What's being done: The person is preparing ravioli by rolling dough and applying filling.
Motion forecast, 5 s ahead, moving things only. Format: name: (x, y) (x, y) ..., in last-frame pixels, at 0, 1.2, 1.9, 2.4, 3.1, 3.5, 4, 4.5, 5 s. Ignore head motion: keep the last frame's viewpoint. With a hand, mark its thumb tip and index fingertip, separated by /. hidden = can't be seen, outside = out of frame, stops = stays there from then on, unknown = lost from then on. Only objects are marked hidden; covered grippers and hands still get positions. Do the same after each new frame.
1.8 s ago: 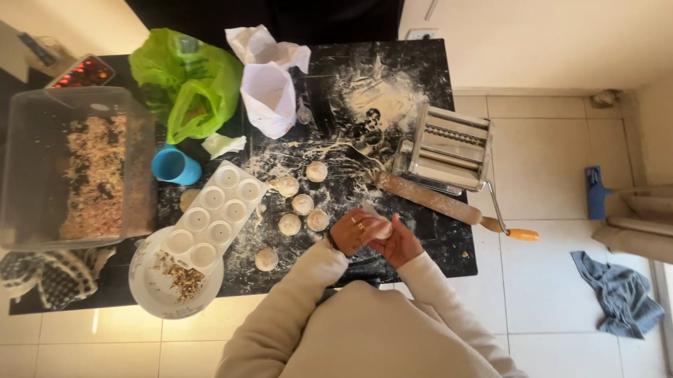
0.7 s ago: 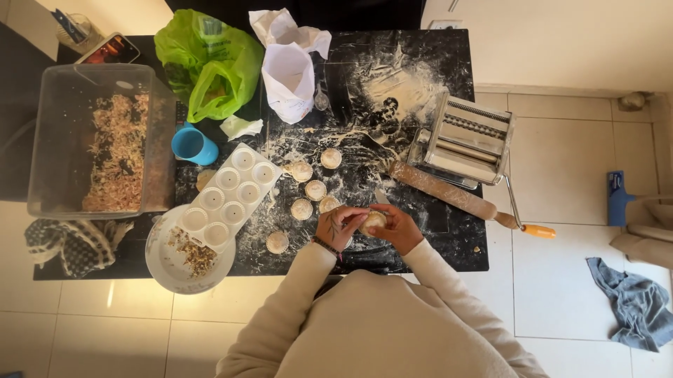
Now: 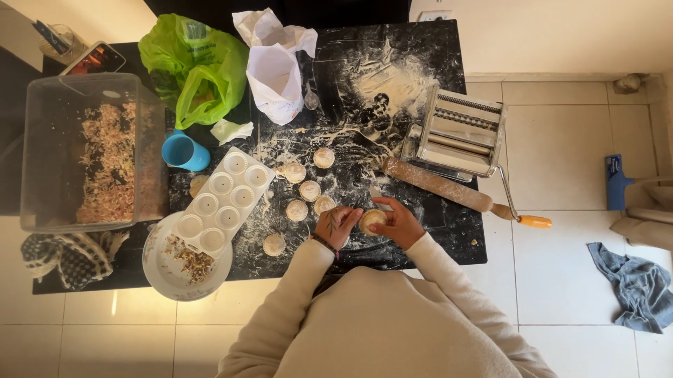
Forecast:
round ravioli: (372, 220) (384, 222) (399, 222) (419, 239) (439, 249) (433, 245) (425, 250) (458, 254) (582, 276)
left hand: (360, 212)/(357, 217) (372, 214)/(374, 213) (383, 228)/(383, 226) (402, 240)/(403, 242) (408, 228)/(404, 228) (407, 222)/(399, 218) (420, 239)/(424, 237) (450, 238)/(451, 239) (584, 264)/(573, 257)
right hand: (372, 227)/(373, 200) (382, 226)/(386, 209) (399, 223)/(401, 212) (423, 239)/(422, 229) (444, 249)/(441, 239) (444, 241)/(438, 238) (426, 258)/(426, 242) (462, 260)/(459, 246) (588, 280)/(579, 263)

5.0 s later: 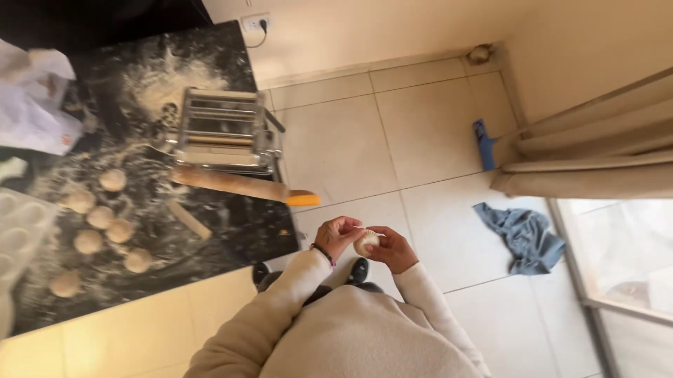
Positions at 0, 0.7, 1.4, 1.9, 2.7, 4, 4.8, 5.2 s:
round ravioli: (366, 243) (410, 193) (359, 97) (300, 85) (257, 93) (253, 94) (258, 75) (258, 75)
left hand: (362, 231)/(359, 226) (409, 175)/(403, 173) (334, 102)/(329, 103) (304, 105)/(299, 110) (278, 73)/(275, 82) (283, 67)/(281, 77) (290, 66)/(285, 76) (307, 128)/(299, 133)
right hand: (369, 246)/(367, 231) (413, 195)/(408, 184) (362, 95)/(354, 93) (301, 84)/(293, 87) (252, 96)/(248, 97) (259, 95)/(245, 101) (255, 54)/(236, 50) (272, 108)/(251, 103)

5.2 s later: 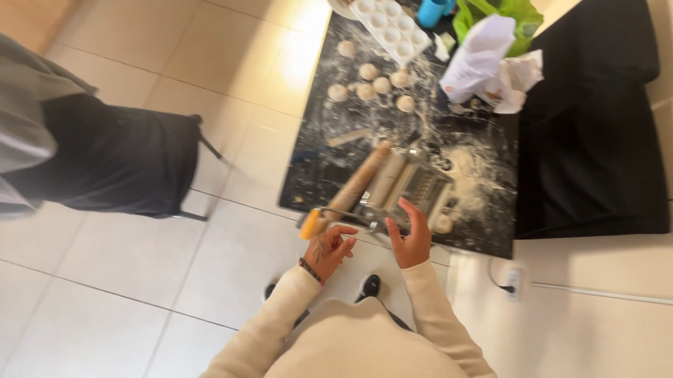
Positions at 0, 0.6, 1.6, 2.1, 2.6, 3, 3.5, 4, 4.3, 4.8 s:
knife with dark blue handle: (328, 145) (328, 145) (328, 145) (328, 145) (328, 145) (328, 145) (359, 125) (353, 129) (337, 117) (327, 84)
left hand: (355, 243)/(357, 235) (225, 221)/(233, 216) (291, 129)/(297, 127) (302, 103)/(307, 105) (285, 63)/(292, 68) (292, 52)/(300, 46) (308, 58)/(314, 56) (323, 73)/(330, 72) (333, 71)/(341, 65) (333, 58)/(349, 53)
right hand: (389, 219)/(401, 202) (256, 192)/(264, 172) (350, 141)/(362, 134) (350, 135)/(363, 133) (333, 120)/(349, 121) (330, 140)/(346, 141) (352, 157)/(370, 156) (344, 157)/(356, 159) (331, 146)/(344, 140) (318, 111)/(331, 110)

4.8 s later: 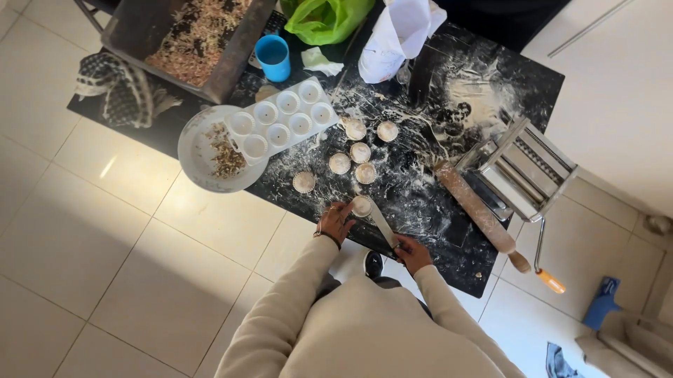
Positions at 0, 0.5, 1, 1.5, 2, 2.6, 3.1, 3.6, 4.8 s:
round ravioli: (361, 206) (357, 205) (356, 207) (347, 210) (344, 212) (372, 207) (388, 216) (388, 223) (486, 295)
knife with dark blue handle: (390, 238) (381, 241) (382, 242) (374, 242) (381, 230) (399, 234) (415, 237) stops
left hand: (352, 221)/(353, 203) (351, 219)/(349, 203) (349, 214)/(342, 204) (350, 211)/(336, 192) (351, 212)/(344, 204) (376, 212)/(373, 202) (377, 207)/(383, 206) (379, 213)/(378, 202) (498, 282)/(495, 277)
right hand: (397, 250)/(395, 235) (383, 250)/(381, 236) (385, 251)/(382, 237) (381, 252)/(376, 238) (391, 248)/(388, 232) (380, 225)/(384, 208) (386, 223)/(388, 211) (387, 232)/(392, 218) (489, 300)/(486, 288)

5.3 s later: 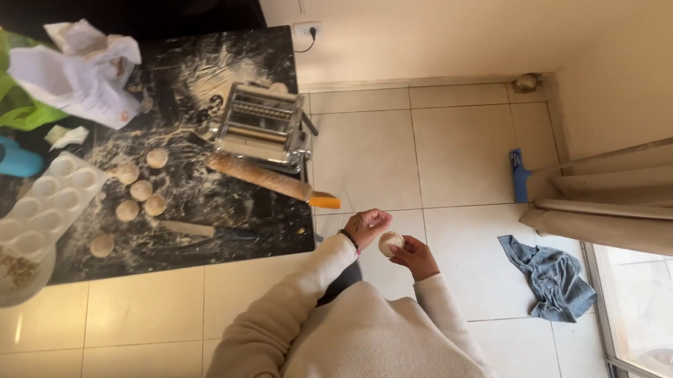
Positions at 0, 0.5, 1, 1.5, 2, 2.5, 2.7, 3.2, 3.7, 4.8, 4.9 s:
round ravioli: (391, 244) (411, 165) (404, 75) (344, 71) (309, 104) (303, 97) (298, 87) stops
left hand: (390, 221)/(389, 221) (409, 148)/(409, 149) (383, 105)/(379, 104) (347, 106)/(341, 109) (319, 116)/(314, 119) (312, 102)/(306, 107) (312, 85)/(306, 91) (331, 52)/(327, 60) (336, 51)/(332, 60) (342, 64)/(337, 72) (346, 63)/(340, 71)
right hand: (394, 246)/(393, 239) (414, 177)/(412, 174) (404, 96)/(400, 97) (344, 90)/(339, 94) (309, 118)/(308, 118) (308, 114)/(305, 108) (307, 104)/(303, 99) (323, 69)/(315, 69) (322, 57)/(315, 61) (327, 64)/(319, 69) (329, 61)/(323, 65)

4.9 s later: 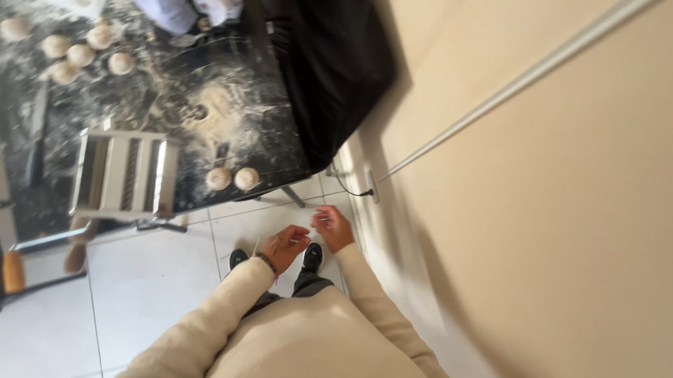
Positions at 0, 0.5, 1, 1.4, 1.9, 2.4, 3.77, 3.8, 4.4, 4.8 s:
round ravioli: (63, 72) (63, 72) (63, 72) (63, 72) (63, 72) (63, 72) (102, 38) (102, 38) (102, 53) (67, 48)
knife with dark blue handle: (37, 139) (37, 139) (37, 139) (37, 139) (37, 139) (83, 107) (93, 91) (94, 92) (58, 83) (105, 111)
left hand: (306, 241)/(306, 233) (255, 256)/(256, 247) (68, 305)/(82, 292) outside/(15, 286) outside/(1, 189) (11, 94)/(21, 80) (113, 68)/(126, 44) (112, 66)/(126, 45) (128, 65)/(146, 72) (103, 72)/(119, 70)
right hand: (314, 218)/(316, 208) (281, 231)/(286, 221) (106, 261)/(114, 248) (32, 229)/(41, 215) (98, 150)/(112, 141) (125, 143)/(146, 129) (129, 129)/(145, 119) (129, 130)/(144, 120) (107, 128)/(119, 117) (140, 145)/(155, 140)

